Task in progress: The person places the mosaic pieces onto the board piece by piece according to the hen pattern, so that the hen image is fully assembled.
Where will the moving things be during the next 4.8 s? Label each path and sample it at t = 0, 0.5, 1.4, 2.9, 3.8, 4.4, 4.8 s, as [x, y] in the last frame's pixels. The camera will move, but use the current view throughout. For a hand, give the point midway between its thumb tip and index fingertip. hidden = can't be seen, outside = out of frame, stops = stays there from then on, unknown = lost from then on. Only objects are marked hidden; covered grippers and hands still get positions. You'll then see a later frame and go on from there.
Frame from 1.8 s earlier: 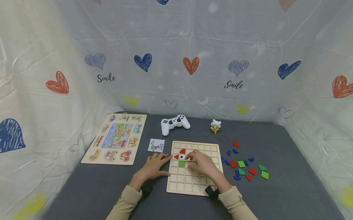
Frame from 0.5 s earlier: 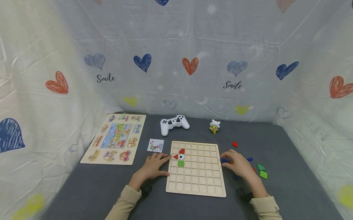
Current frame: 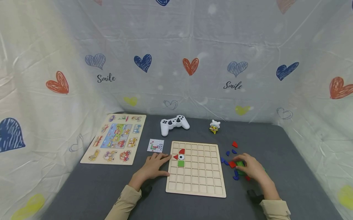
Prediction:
light green square tile: [240, 164] [240, 164] [237, 162] [205, 165] [187, 168] [181, 170] [181, 170]
right hand: [233, 164] [238, 166] [235, 163] [202, 167] [184, 169] [179, 171] [179, 171]

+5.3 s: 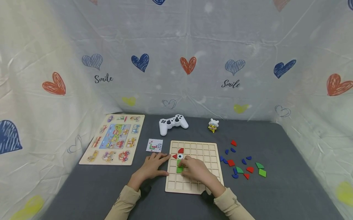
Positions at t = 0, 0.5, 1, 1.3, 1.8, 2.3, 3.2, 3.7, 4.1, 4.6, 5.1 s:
dark green quarter-circle tile: [239, 170] [239, 170] [239, 170] [239, 170] [239, 170] [239, 170] [240, 170] [239, 169] [236, 166] [224, 165] [210, 167]
right hand: [179, 171] [188, 171] [202, 170] [212, 170] [226, 169] [235, 172] [237, 172] [237, 171] [234, 167] [221, 166] [207, 168]

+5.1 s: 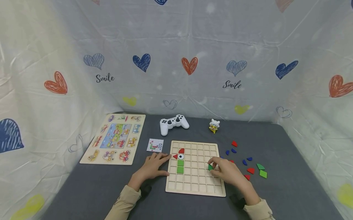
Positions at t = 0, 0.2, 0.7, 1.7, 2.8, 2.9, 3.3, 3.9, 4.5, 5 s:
dark green quarter-circle tile: [211, 167] [206, 168] [195, 169] [184, 173] [185, 176] [185, 176] [186, 176] [184, 177] [182, 178] [180, 177]
right hand: [208, 169] [203, 169] [193, 171] [182, 174] [183, 177] [183, 177] [184, 177] [182, 178] stops

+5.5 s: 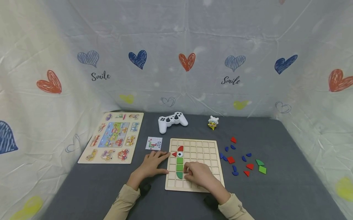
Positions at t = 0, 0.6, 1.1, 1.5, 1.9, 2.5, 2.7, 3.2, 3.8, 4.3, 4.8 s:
light green square tile: [263, 170] [263, 170] [263, 170] [263, 170] [263, 170] [263, 170] [263, 170] [262, 170] [254, 168] [232, 165] [220, 166]
right hand: [184, 175] [196, 168] [209, 164] [218, 164] [229, 163] [251, 167] [257, 170] [262, 172] [252, 170] [231, 166] [218, 167]

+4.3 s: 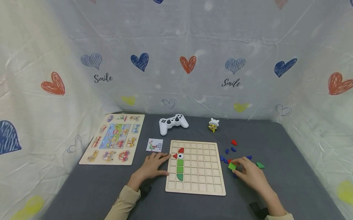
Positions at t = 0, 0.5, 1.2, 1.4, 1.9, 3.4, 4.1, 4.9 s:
light green square tile: [232, 167] [221, 167] [200, 172] [195, 175] [189, 178] stops
right hand: [231, 168] [218, 168] [198, 174] [194, 176] [188, 178] [212, 171] [242, 169] [257, 170]

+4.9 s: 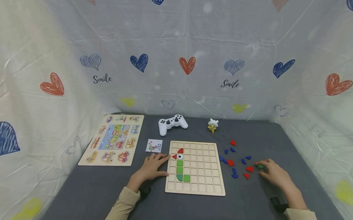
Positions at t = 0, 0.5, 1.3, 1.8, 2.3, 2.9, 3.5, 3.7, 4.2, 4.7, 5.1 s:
dark green quarter-circle tile: [260, 166] [259, 167] [256, 167] [254, 164] [236, 164] [218, 168] [203, 175] [199, 177] [194, 178] stops
right hand: [256, 170] [258, 169] [254, 169] [252, 166] [234, 164] [215, 170] [200, 177] [197, 178] [192, 179] [191, 178] [198, 173]

